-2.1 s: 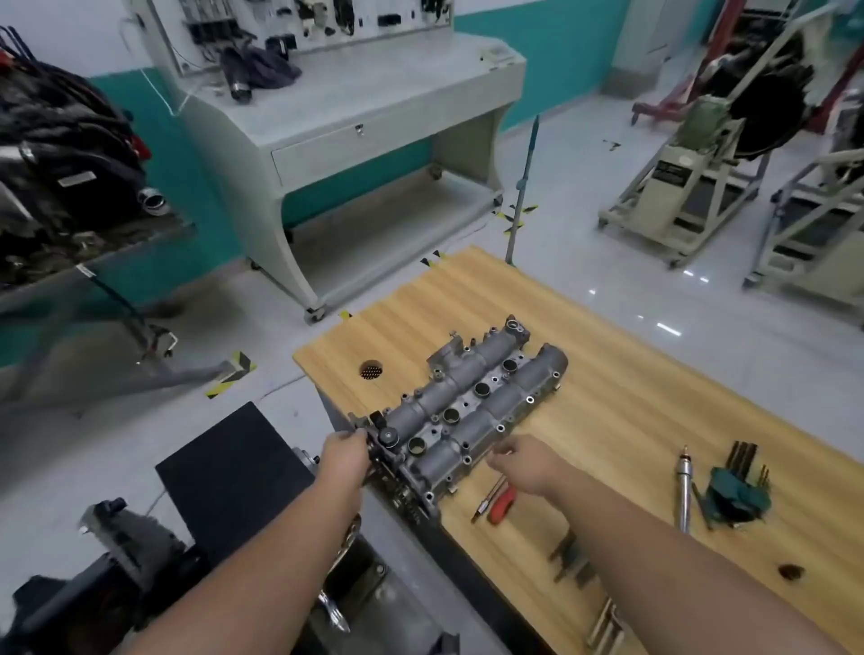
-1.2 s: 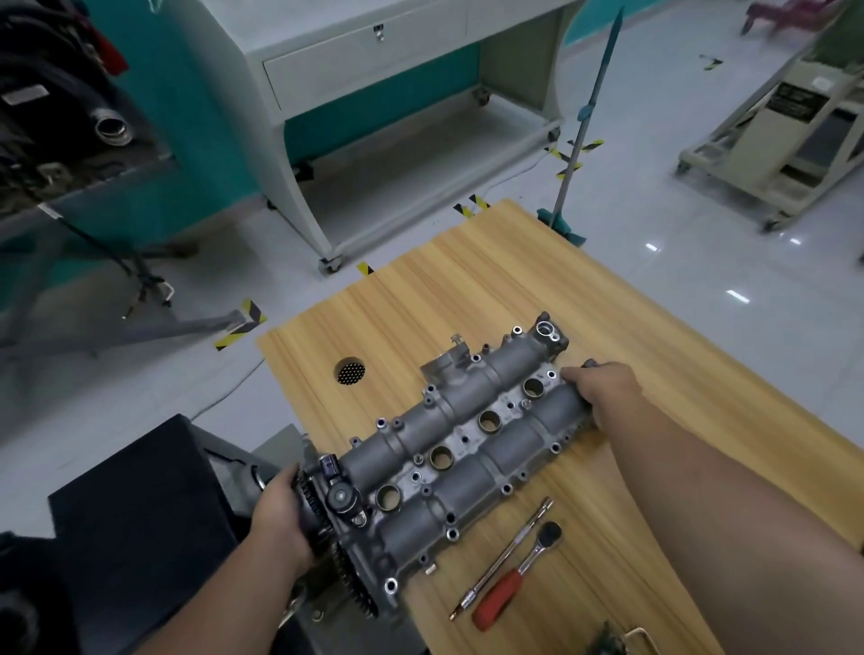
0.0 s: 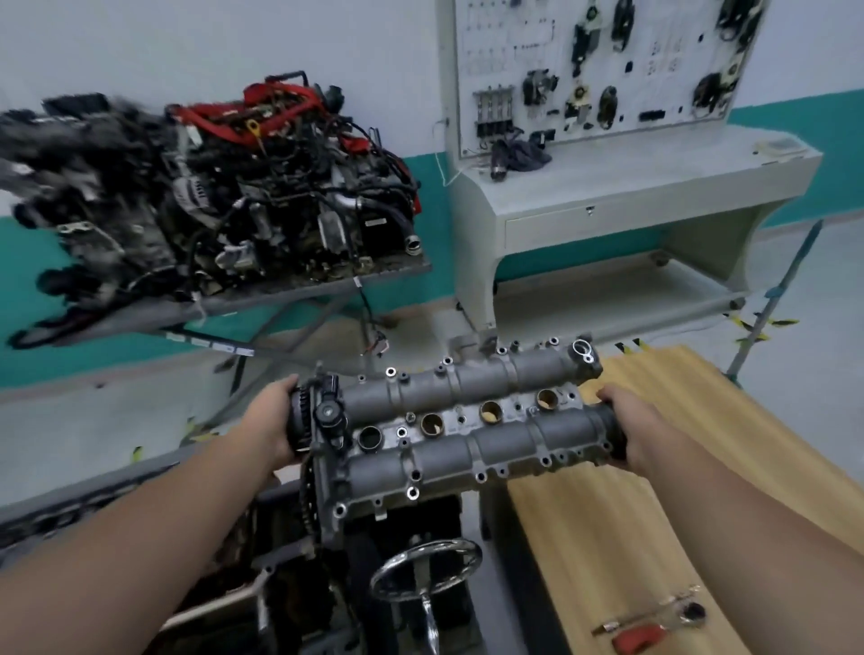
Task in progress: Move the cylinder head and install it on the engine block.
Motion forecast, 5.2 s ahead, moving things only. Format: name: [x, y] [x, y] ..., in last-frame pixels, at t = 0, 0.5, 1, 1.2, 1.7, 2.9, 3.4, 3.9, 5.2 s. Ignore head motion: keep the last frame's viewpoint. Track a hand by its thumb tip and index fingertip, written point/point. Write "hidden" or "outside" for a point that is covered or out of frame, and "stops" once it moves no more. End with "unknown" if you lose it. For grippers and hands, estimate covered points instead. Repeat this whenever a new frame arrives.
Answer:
gray aluminum cylinder head: [452, 425] [144, 470] [61, 525] [75, 530] [73, 536] [49, 538] [53, 537] stops
left hand: [302, 380]/[324, 390] outside outside outside outside [8, 641]/[29, 553] [16, 607]/[29, 553] [21, 608]/[34, 552] [33, 610]/[41, 543]
right hand: [593, 393]/[593, 408] [304, 408]/[312, 431] [196, 463]/[228, 485] [203, 466]/[242, 486] [205, 471]/[235, 496] [192, 485]/[211, 499] [202, 478]/[212, 496] stops

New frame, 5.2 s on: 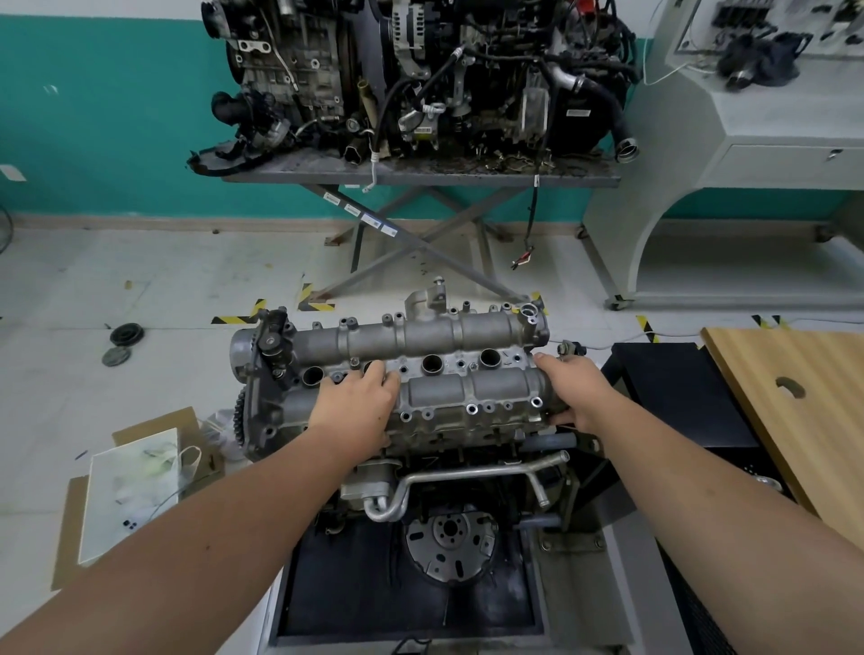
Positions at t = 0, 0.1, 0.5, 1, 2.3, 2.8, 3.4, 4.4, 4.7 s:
right hand: [533, 355]/[537, 373] [532, 355]/[536, 373] [534, 359]/[536, 371] [534, 359]/[539, 371] [532, 351]/[542, 375] [534, 355]/[537, 376] [517, 433]/[525, 375] [477, 434]/[502, 355] [455, 434]/[467, 375]

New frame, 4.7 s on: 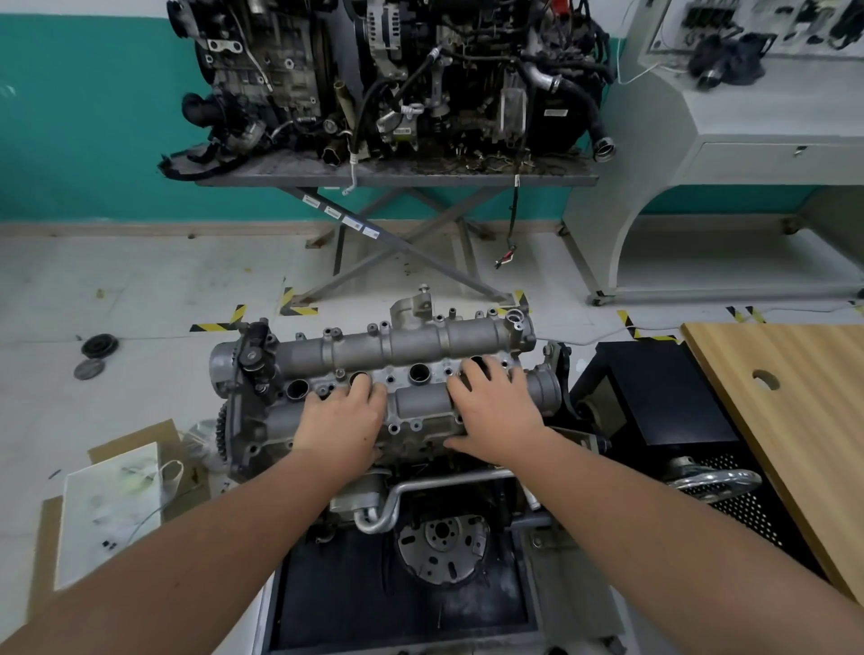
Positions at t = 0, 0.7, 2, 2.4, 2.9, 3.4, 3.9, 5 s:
gray aluminum cylinder head: [383, 382] [382, 383] [379, 381] [377, 383] [380, 383] [384, 383] [383, 388] [411, 388]
left hand: [378, 448]/[374, 387] [377, 447]/[375, 387] [378, 445]/[375, 384] [381, 447]/[377, 378] [380, 452]/[378, 382] [374, 453]/[377, 385] [357, 443]/[372, 387] [646, 460]/[617, 398]
right hand: [445, 443]/[455, 383] [445, 448]/[454, 386] [456, 446]/[453, 379] [454, 449]/[453, 380] [452, 447]/[455, 384] [457, 447]/[452, 381] [481, 441]/[451, 376] [647, 450]/[644, 399]

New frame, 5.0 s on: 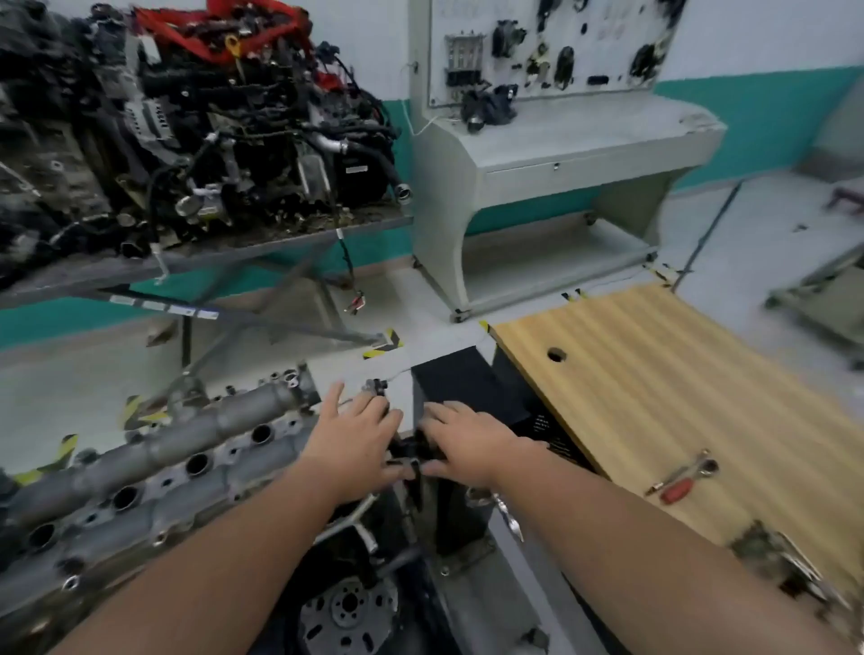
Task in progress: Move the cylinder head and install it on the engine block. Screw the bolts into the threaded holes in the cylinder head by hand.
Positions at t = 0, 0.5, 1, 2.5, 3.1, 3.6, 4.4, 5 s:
bunch of long bolts: [756, 547] [756, 547] [756, 547] [772, 544] [784, 510] [773, 513] [759, 499] [767, 496]
left hand: [414, 471]/[395, 421] [669, 476]/[654, 443] [779, 559]/[736, 503] [761, 541]/[755, 533] [794, 528]/[799, 519] [786, 530]/[796, 523] [777, 474]/[785, 500] [791, 458]/[788, 479]
right hand: [421, 461]/[419, 413] [690, 488]/[692, 479] outside/[844, 611] [821, 561]/[803, 564] [826, 526]/[792, 524] [799, 527]/[805, 521] [789, 532]/[789, 531] [779, 530]/[781, 533]

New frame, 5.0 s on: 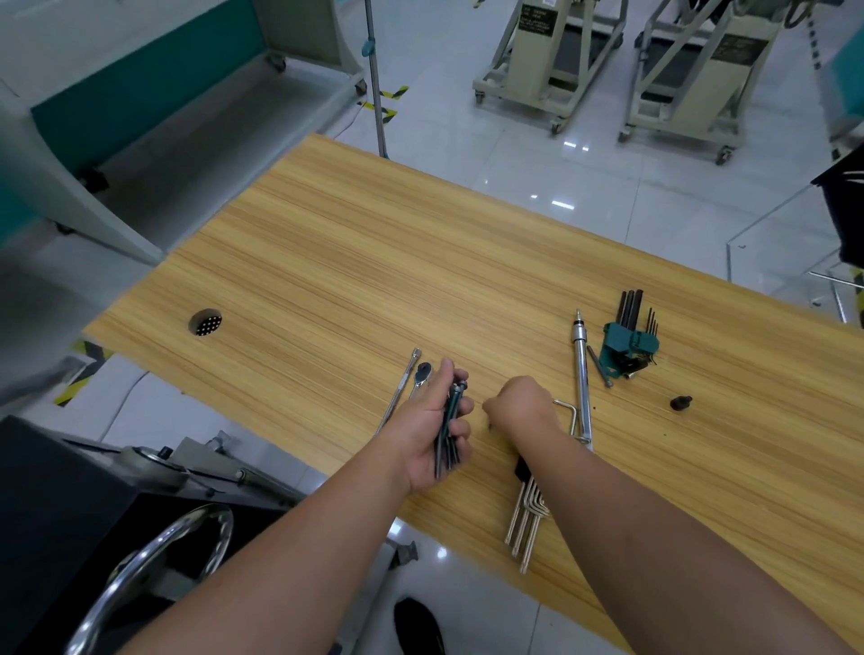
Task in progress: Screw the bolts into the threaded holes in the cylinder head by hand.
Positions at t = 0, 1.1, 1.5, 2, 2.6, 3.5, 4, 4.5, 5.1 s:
bunch of long bolts: [450, 421] [34, 486] outside hidden hidden hidden hidden hidden hidden
left hand: [454, 359]/[466, 379] outside outside unknown
right hand: [495, 408]/[498, 409] [99, 439]/[67, 428] outside unknown

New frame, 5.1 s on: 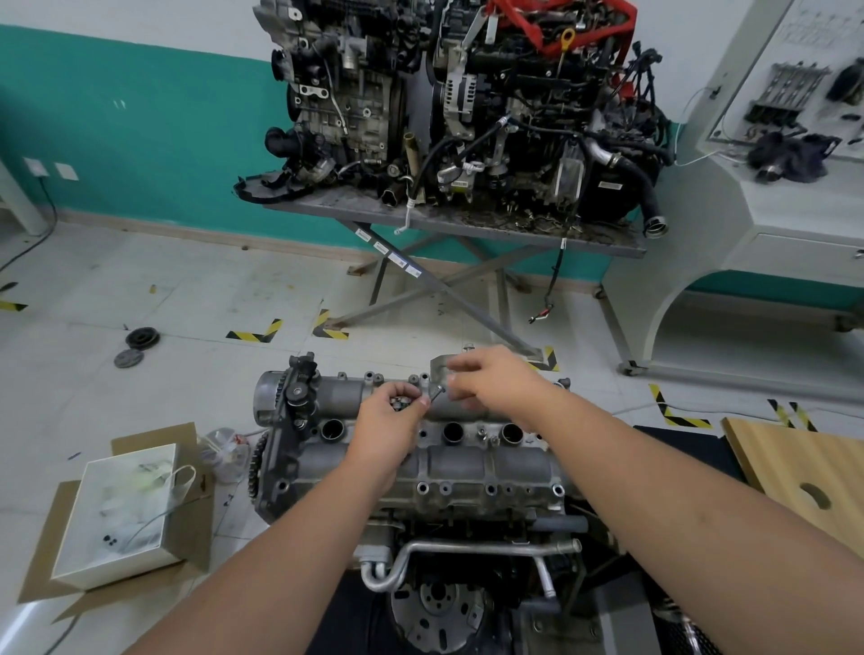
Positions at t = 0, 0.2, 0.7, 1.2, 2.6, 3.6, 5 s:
bunch of long bolts: [400, 404] [399, 407] [363, 397] [363, 401] [381, 424] [492, 478] [486, 472]
long steel bolt: [436, 393] [433, 395] [428, 429] hidden [422, 431] stops
long steel bolt: hidden hidden hidden hidden hidden [581, 452] [558, 483]
left hand: [423, 398]/[419, 399] [429, 404]/[420, 403] [379, 385]/[384, 389] [382, 388]/[384, 388] [391, 381]/[394, 383] [508, 435]/[507, 442] [505, 446]/[501, 450]
right hand: [452, 382]/[445, 376] [441, 399]/[435, 390] [440, 421]/[424, 422] [449, 421]/[444, 429] [455, 368]/[453, 382] [590, 435]/[587, 430] [559, 479]/[559, 494]

